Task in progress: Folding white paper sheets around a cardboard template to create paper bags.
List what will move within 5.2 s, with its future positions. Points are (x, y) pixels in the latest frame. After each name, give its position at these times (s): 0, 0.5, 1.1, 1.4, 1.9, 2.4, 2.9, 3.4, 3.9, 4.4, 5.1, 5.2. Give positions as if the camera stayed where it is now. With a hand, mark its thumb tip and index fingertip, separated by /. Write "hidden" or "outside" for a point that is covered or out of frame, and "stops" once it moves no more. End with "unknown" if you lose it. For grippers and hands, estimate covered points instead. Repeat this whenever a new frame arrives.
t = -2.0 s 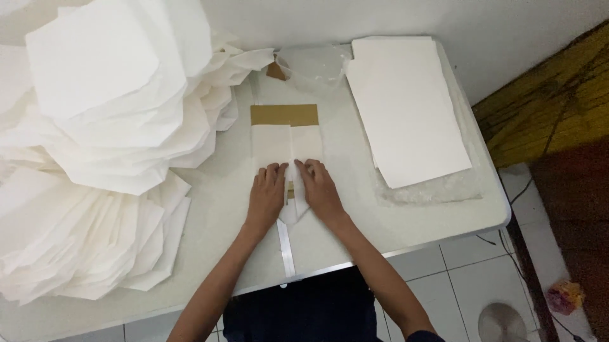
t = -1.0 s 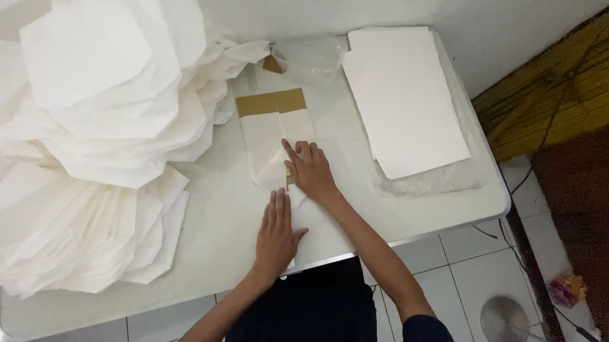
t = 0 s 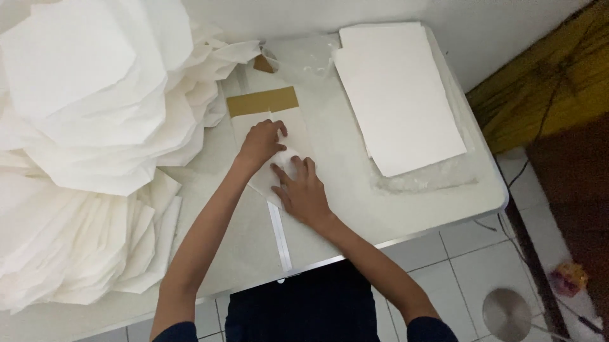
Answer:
left hand: (284, 147)/(283, 136) (286, 146)/(279, 138) (288, 153)/(289, 151) (288, 153)/(285, 135) (285, 146)/(283, 140) (283, 160)/(286, 158) (289, 184)/(290, 175) (300, 215)/(287, 197) (293, 192)/(292, 187) (284, 180)/(283, 171) (277, 177)/(272, 154) (275, 176)/(266, 156)
right hand: (275, 186)/(274, 165) (277, 183)/(275, 163) (269, 186)/(278, 168) (267, 190)/(279, 167) (267, 191)/(272, 161) (282, 186)/(284, 175) (297, 177)/(291, 171) stops

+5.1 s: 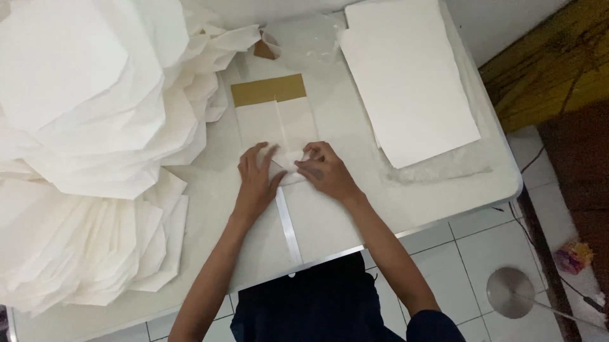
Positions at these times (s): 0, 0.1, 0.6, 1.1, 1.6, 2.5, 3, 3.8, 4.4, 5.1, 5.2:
yellow cardboard template: (276, 125) (276, 125) (273, 128) (275, 130) (275, 130) (270, 124) (270, 121) (264, 121) (218, 111) (238, 138) (237, 139)
folded white paper bag: (279, 141) (280, 141) (277, 143) (278, 145) (279, 147) (275, 144) (274, 141) (271, 143) (258, 124) (277, 129) (278, 129)
left hand: (284, 170)/(278, 147) (281, 170)/(271, 149) (282, 180)/(284, 175) (288, 183)/(289, 171) (270, 166)/(277, 154) (279, 150)/(270, 124) (278, 146)/(267, 120) (260, 139)/(250, 128) (253, 153)/(241, 141) (219, 167)/(215, 159) (217, 164)/(213, 157)
right hand: (299, 169)/(300, 165) (299, 171)/(299, 167) (303, 172)/(301, 171) (300, 175)/(300, 177) (296, 181)/(292, 167) (289, 153)/(274, 137) (279, 140)/(272, 118) (281, 142)/(277, 115) (306, 136)/(302, 121) (312, 120)/(310, 123) (311, 121)/(309, 124)

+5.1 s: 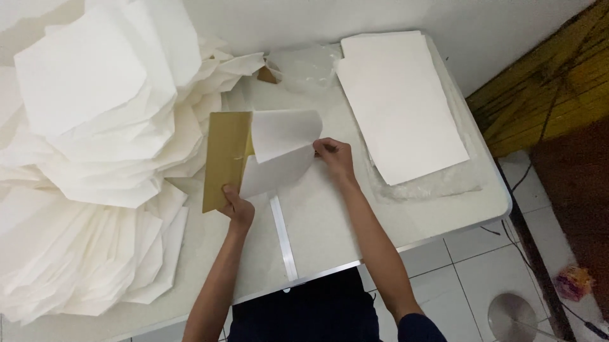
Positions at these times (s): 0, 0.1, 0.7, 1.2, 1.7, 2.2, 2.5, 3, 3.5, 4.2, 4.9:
yellow cardboard template: (243, 157) (242, 158) (176, 139) (256, 179) (275, 169) (284, 195) stops
folded white paper bag: (280, 149) (280, 150) (303, 125) (318, 102) (280, 110) (261, 133) (268, 132) (274, 127) (116, 24) (92, 69) (92, 69)
left hand: (224, 183)/(220, 176) (222, 180)/(218, 173) (143, 190)/(143, 173) (224, 160)/(207, 158) (263, 166)/(242, 143) (270, 165)/(256, 150) (273, 169)/(263, 157) (282, 183)/(258, 158) (279, 184)/(283, 178) (278, 175)/(282, 166) (337, 127)/(353, 113)
right hand: (312, 142)/(311, 144) (312, 143)/(310, 145) (339, 131)/(338, 135) (353, 125)/(350, 127) (318, 147)/(324, 150) (281, 186)/(285, 164) (326, 149)/(317, 123) (288, 171)/(294, 158) (160, 107)/(177, 73) (162, 70)/(183, 37) (359, 133)/(371, 111)

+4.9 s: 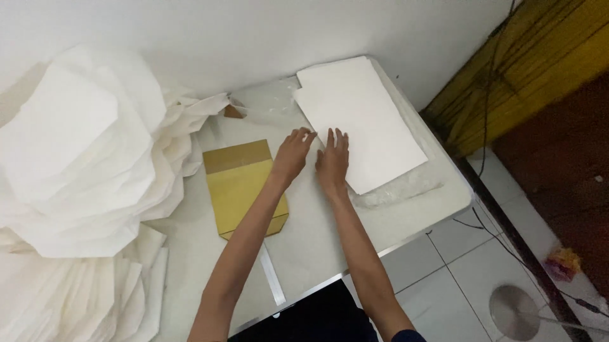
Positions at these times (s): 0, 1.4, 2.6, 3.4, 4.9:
yellow cardboard template: (245, 188) (243, 190) (226, 229) (253, 186) (250, 190)
white paper sheet: (360, 123) (335, 128) (277, 189) (265, 205) (260, 210)
left hand: (302, 150)/(314, 135) (272, 149)/(254, 138) (247, 158)/(235, 151) (220, 190)/(215, 177) (226, 196)/(214, 183)
right hand: (322, 152)/(330, 131) (327, 143)/(328, 147) (261, 239)/(260, 229) (270, 180)/(280, 162) (275, 186)/(281, 168)

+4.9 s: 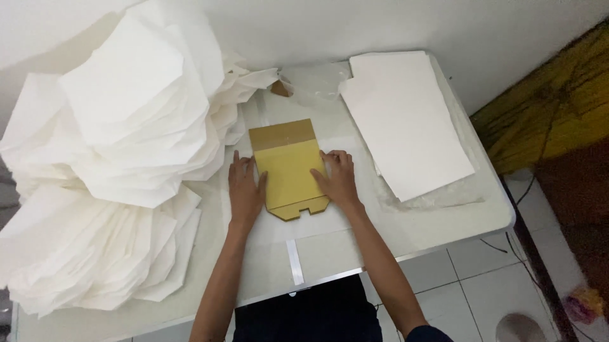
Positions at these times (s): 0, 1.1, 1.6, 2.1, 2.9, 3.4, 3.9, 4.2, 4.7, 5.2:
left hand: (264, 171)/(254, 157) (270, 176)/(256, 160) (276, 178)/(255, 159) (277, 178)/(255, 159) (277, 177)/(256, 158) (305, 195)/(301, 169) (304, 189)/(301, 165) (295, 182)/(301, 165) (293, 181)/(292, 159) (289, 180)/(286, 159)
right hand: (312, 171)/(321, 154) (315, 173)/(322, 160) (316, 171)/(322, 159) (316, 170)/(322, 157) (316, 170)/(322, 157) (317, 170)/(324, 157) (349, 170)/(352, 163) (321, 170)/(321, 144) (303, 175)/(296, 161) (299, 181)/(298, 162)

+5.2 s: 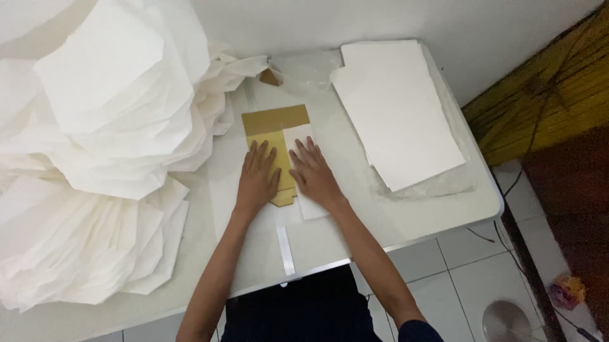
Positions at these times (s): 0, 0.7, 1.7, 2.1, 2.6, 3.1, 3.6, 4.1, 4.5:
left hand: (279, 170)/(276, 149) (280, 169)/(277, 146) (275, 164)/(258, 138) (283, 169)/(261, 143) (285, 171)/(260, 144) (286, 171)/(260, 145) (283, 172)/(259, 147) (314, 143)/(316, 129) (307, 144)/(311, 127)
right hand: (289, 171)/(288, 152) (290, 169)/(284, 150) (301, 164)/(292, 149) (292, 177)/(285, 153) (293, 181)/(283, 157) (291, 185)/(285, 155) (292, 189)/(291, 155) (304, 174)/(298, 158) (308, 149)/(320, 121)

